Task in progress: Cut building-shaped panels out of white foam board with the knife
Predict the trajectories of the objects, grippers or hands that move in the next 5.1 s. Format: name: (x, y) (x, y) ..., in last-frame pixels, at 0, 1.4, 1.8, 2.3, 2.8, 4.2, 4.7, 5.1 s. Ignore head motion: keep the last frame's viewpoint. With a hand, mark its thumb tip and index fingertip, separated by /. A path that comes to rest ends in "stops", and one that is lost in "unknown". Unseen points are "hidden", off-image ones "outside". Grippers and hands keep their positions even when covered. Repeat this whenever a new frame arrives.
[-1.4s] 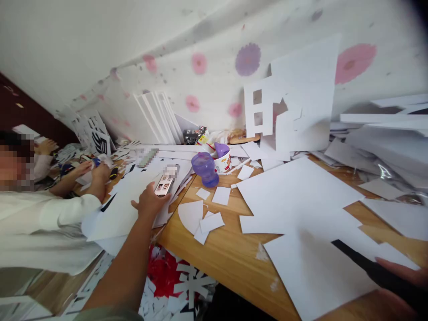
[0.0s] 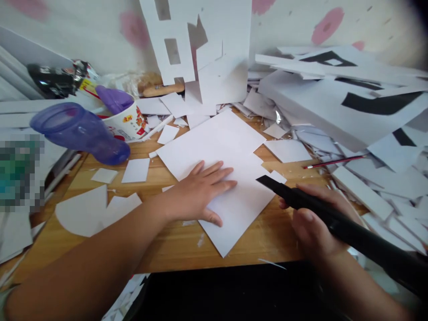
black utility knife: (341, 227) (293, 235) (300, 243) (304, 248) (305, 251) (282, 194) (264, 174) (261, 174)
left hand: (221, 223)/(237, 184) (218, 232)/(236, 185) (219, 229)/(237, 184) (219, 229)/(237, 184) (220, 229)/(237, 183) (216, 230)/(237, 185) (212, 235)/(240, 185) (212, 235)/(240, 184)
right hand: (291, 207)/(289, 183) (244, 207)/(240, 200) (247, 211)/(243, 204) (250, 215)/(245, 207) (256, 221)/(249, 214) (260, 208)/(249, 192) (225, 186)/(236, 193) (223, 187)/(235, 193)

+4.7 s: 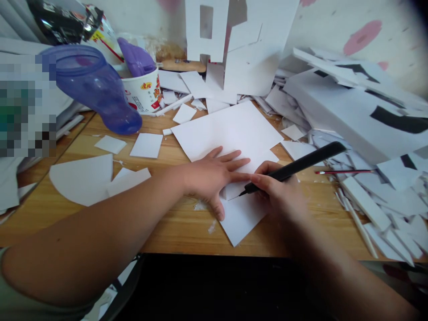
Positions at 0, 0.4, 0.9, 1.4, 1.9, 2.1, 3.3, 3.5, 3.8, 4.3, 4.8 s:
black utility knife: (294, 168) (292, 167) (289, 161) (281, 161) (282, 157) (282, 157) (295, 148) (296, 147) (295, 145) (371, 149) (336, 241)
left hand: (221, 223)/(255, 178) (221, 223)/(255, 177) (225, 217)/(252, 171) (224, 217)/(253, 169) (223, 219)/(251, 171) (223, 219)/(252, 171) (224, 222)/(247, 170) (225, 222)/(247, 172) (225, 221)/(245, 171) (224, 216)/(248, 170) (222, 219)/(251, 179)
right hand: (248, 175)/(256, 184) (246, 175)/(255, 184) (239, 182)/(250, 182) (241, 178)/(250, 179) (243, 179)/(251, 179) (243, 178)/(250, 177) (258, 165)/(264, 170) (259, 163)/(266, 168) (260, 160)/(268, 166) (301, 153)/(300, 164) (263, 211)/(270, 202)

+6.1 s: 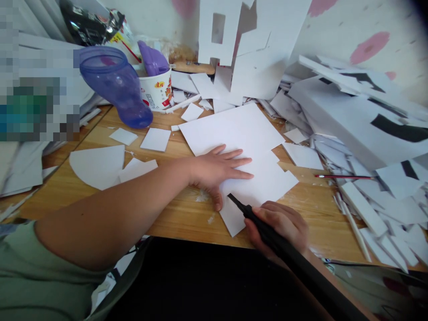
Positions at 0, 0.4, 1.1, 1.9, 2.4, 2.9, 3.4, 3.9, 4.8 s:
black utility knife: (294, 260) (292, 261) (290, 266) (360, 213) (321, 178) (297, 171) (296, 169) (298, 169) (304, 160)
left hand: (220, 207)/(252, 177) (220, 206)/(250, 177) (220, 207)/(251, 177) (223, 208)/(249, 178) (228, 218)/(251, 176) (227, 217)/(252, 175) (226, 219)/(251, 175) (222, 221)/(250, 175) (219, 221)/(250, 176)
right hand: (249, 220)/(249, 213) (251, 221)/(249, 217) (256, 229)/(254, 224) (318, 214)/(313, 194) (276, 185)/(279, 189) (255, 184)/(264, 187) (253, 188)/(262, 191) (256, 185)/(263, 187) (264, 176)/(273, 180)

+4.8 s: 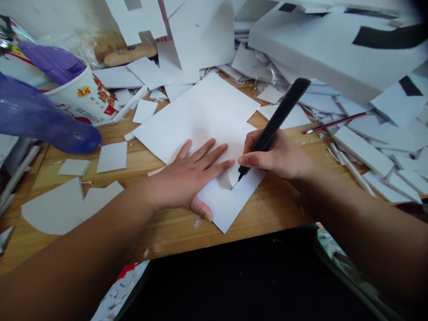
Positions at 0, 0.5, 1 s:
black utility knife: (274, 126) (279, 120) (281, 119)
right hand: (236, 160)/(249, 161) (242, 153)/(254, 155) (245, 155)/(254, 156)

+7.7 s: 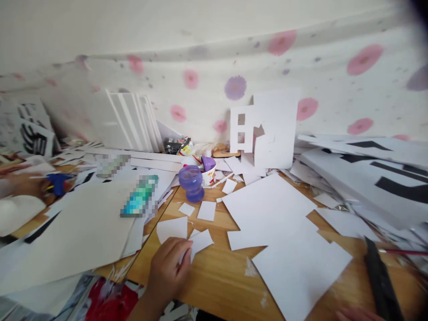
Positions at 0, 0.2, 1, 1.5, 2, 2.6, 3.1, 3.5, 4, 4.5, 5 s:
black utility knife: (380, 281) (380, 281) (380, 281) (380, 281) (380, 281) (380, 281) (380, 281) (380, 281) (380, 281) (386, 271) outside
notched white foam board: (284, 236) (284, 236) (284, 236) (284, 236) (284, 236) (296, 237) (345, 192) (355, 181) (279, 226) (285, 223) (285, 223)
left hand: (186, 248)/(192, 245) (197, 250)/(204, 244) (194, 248)/(200, 237) (247, 250)/(246, 228) (247, 252)/(249, 236) (270, 253)/(257, 222) (274, 271)/(270, 249) (319, 303)/(296, 255) (280, 263)/(259, 233) (281, 275)/(272, 273) (285, 263)/(296, 239)

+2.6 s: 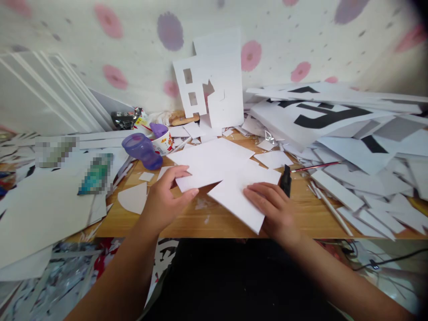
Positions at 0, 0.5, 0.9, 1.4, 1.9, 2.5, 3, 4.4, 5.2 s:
black utility knife: (286, 181) (286, 181) (286, 181) (286, 181) (289, 183) (283, 202) (286, 201) (263, 218) (284, 216)
notched white foam board: (226, 175) (253, 130) (252, 118) (219, 172) (227, 169) stops
left hand: (195, 188)/(188, 169) (197, 198)/(195, 185) (214, 205)/(210, 183) (209, 194)/(203, 180) (212, 202)/(212, 204) (223, 196)/(234, 179) (221, 207)/(235, 183) stops
right hand: (254, 201)/(243, 191) (313, 140)/(306, 140) (310, 155)/(309, 147) (244, 214)/(238, 197) (286, 189)/(284, 174) (280, 193)/(280, 177) (249, 197)/(256, 195) (234, 206)/(235, 202) (249, 201)/(252, 198)

